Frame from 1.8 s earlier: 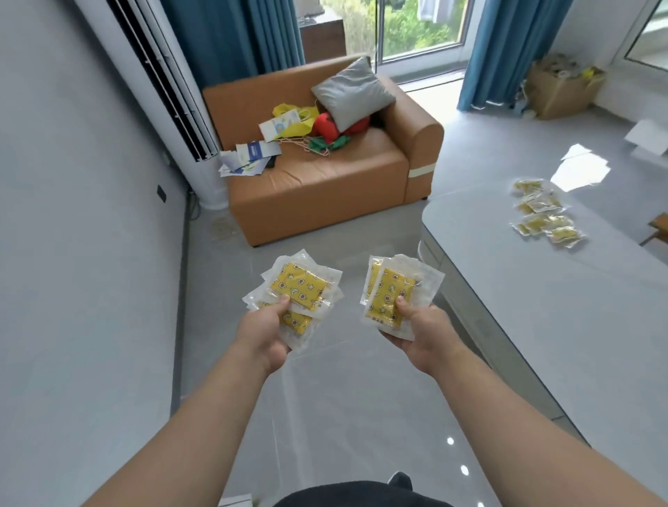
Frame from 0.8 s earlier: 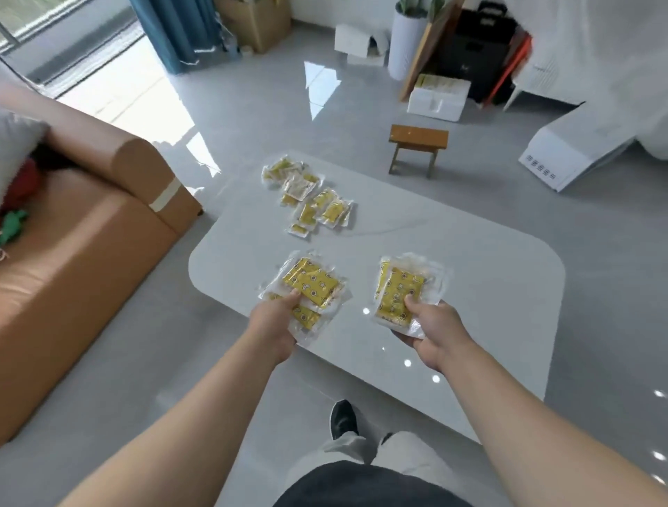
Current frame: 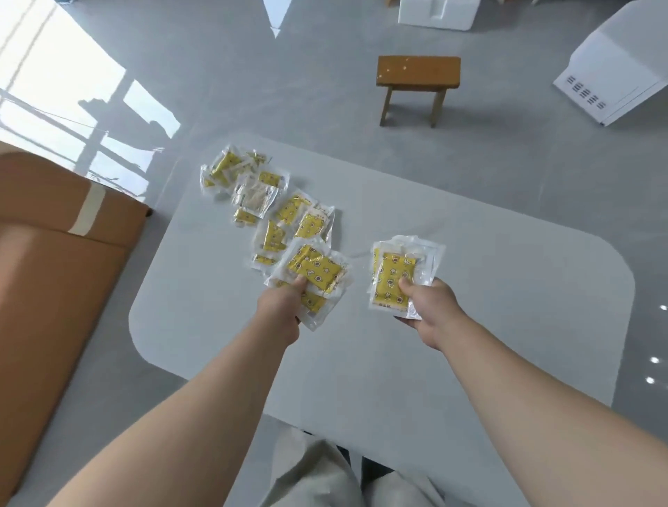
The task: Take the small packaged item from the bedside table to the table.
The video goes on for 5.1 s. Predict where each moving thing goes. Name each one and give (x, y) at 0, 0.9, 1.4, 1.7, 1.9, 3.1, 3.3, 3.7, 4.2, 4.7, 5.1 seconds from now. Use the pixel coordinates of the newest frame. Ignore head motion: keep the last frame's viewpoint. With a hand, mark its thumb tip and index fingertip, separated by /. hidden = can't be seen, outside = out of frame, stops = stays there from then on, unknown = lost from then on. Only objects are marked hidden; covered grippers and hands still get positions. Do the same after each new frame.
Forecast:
bunch of yellow packets: (312, 278) (307, 244) stops
bunch of yellow packets: (401, 276) (349, 230) (345, 234) stops
left hand: (309, 277)/(303, 281) (305, 244)/(273, 241) (293, 249)/(276, 244) (281, 254)/(272, 251) (271, 268)/(261, 266) outside outside unknown
right hand: (397, 279)/(402, 275) (344, 231)/(355, 230) (350, 237)/(381, 240) (346, 232)/(365, 246) (347, 241)/(356, 262) outside outside outside outside outside outside

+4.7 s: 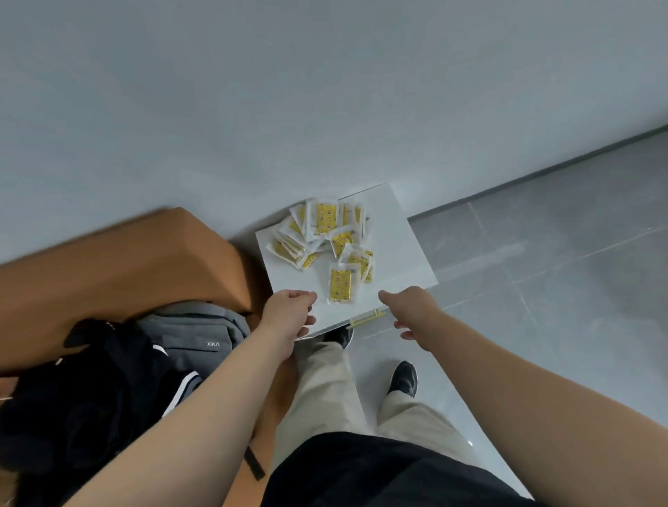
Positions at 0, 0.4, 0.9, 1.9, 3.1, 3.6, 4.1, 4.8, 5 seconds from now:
bunch of yellow packets: (318, 218) (318, 218) (318, 218) (318, 218) (438, 172) outside outside outside outside
bunch of yellow packets: (348, 274) (348, 274) (345, 273) (352, 242) (494, 247) outside outside outside outside
left hand: (312, 293)/(312, 297) (306, 246)/(305, 251) (315, 228)/(305, 239) (316, 229)/(310, 233) (416, 177)/(423, 175) outside outside outside outside
right hand: (383, 293)/(392, 305) (343, 278)/(374, 259) (341, 271)/(368, 245) (353, 236)/(357, 234) (498, 249)/(505, 246) outside outside outside unknown

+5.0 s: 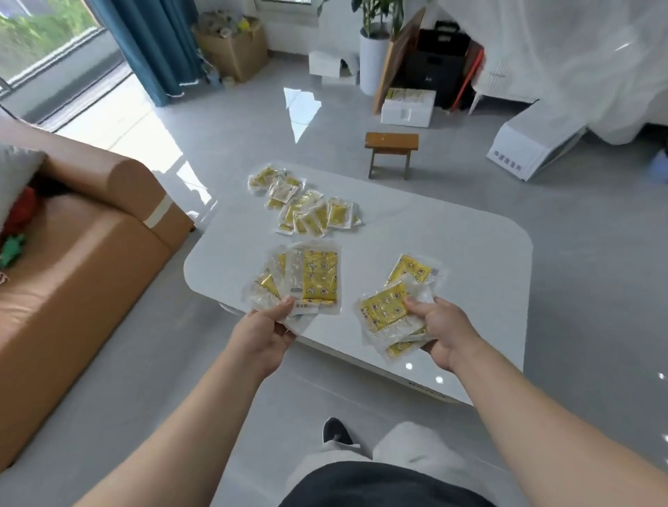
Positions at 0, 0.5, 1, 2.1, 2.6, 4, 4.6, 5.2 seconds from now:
bunch of yellow packets: (301, 280) (333, 224) (356, 223) (351, 224) stops
bunch of yellow packets: (394, 304) (398, 240) (395, 241) (366, 236) (362, 231) (369, 232) stops
left hand: (297, 303)/(292, 295) (330, 229)/(325, 228) (356, 219)/(348, 224) (333, 227)/(328, 227) (318, 234)/(316, 231) (356, 121)/(359, 118) (309, 248)/(309, 242) outside
right hand: (403, 303)/(414, 299) (399, 230)/(406, 237) (397, 231)/(410, 237) (365, 228)/(380, 231) (352, 230)/(372, 225) (414, 116)/(406, 134) (370, 206)/(372, 223) outside

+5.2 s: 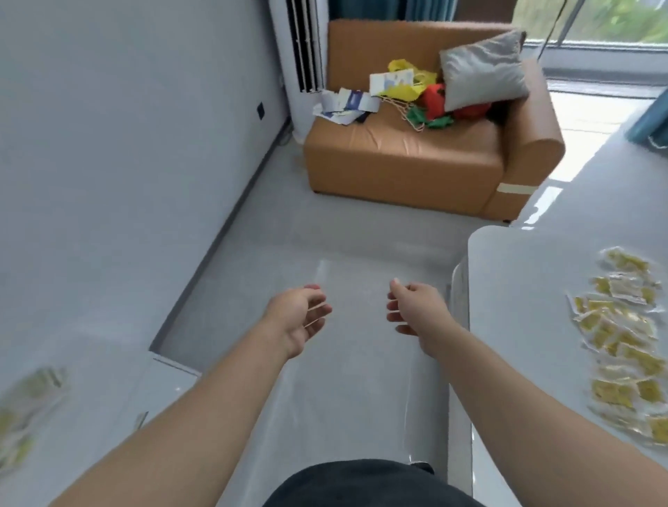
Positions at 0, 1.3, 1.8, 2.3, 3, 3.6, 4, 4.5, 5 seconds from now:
bunch of yellow packets: hidden outside outside outside outside outside outside (3, 229) (169, 255)
bunch of yellow packets: hidden (37, 385) (37, 385) (31, 385) (24, 385) outside outside (82, 243) (246, 288)
left hand: (321, 295)/(321, 289) outside outside outside outside outside outside (0, 244)/(14, 240) (166, 276)/(177, 267)
right hand: (394, 281)/(388, 299) (12, 362)/(19, 372) (11, 392)/(23, 397) (28, 393)/(37, 394) (18, 400)/(36, 394) outside outside (73, 258)/(72, 264) (236, 311)/(233, 318)

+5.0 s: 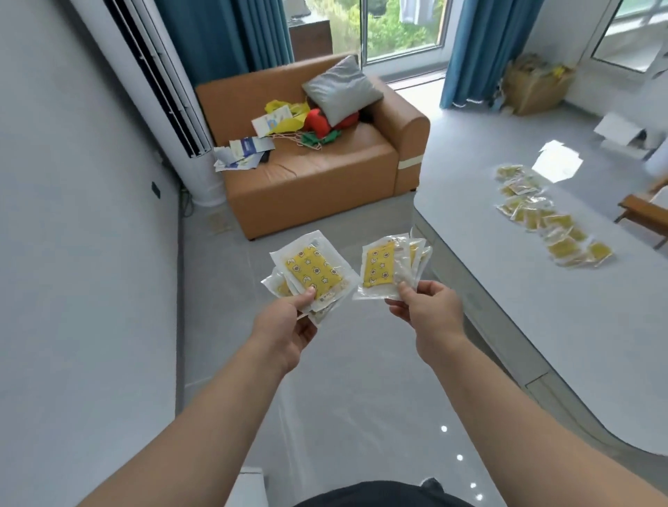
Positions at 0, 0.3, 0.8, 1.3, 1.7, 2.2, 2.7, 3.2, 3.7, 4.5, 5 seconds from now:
bunch of yellow packets: (311, 274) (430, 249) (568, 218) (631, 211) (640, 218) (622, 251) (624, 258) (620, 255) stops
bunch of yellow packets: (389, 264) (506, 248) (636, 238) outside outside outside (662, 274) (633, 276) stops
left hand: (319, 293)/(314, 286) (437, 269)/(431, 262) (567, 231)/(563, 229) (629, 217)/(620, 218) (643, 219)/(633, 218) (627, 252)/(619, 249) (630, 255)/(612, 252) (604, 248)/(606, 245) (613, 239)/(608, 238) (639, 187)/(638, 186) (544, 199)/(541, 196)
right hand: (400, 282)/(403, 288) (518, 267)/(519, 271) (642, 256)/(644, 259) outside outside outside (662, 283)/(659, 290) (626, 287)/(625, 289) (639, 269)/(632, 279) outside (566, 185)/(563, 194)

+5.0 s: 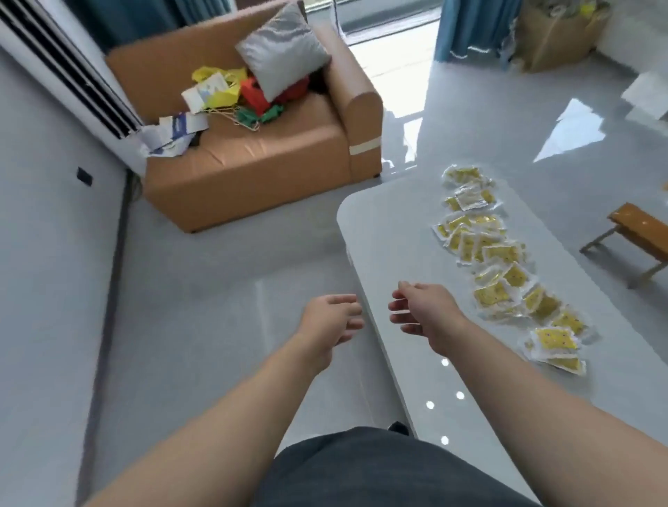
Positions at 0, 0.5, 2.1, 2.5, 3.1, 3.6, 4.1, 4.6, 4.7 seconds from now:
left hand: (357, 310)/(358, 303) (103, 497)/(103, 486) outside outside outside outside outside outside outside
right hand: (403, 284)/(394, 300) (154, 414)/(153, 436) outside outside outside outside outside outside outside

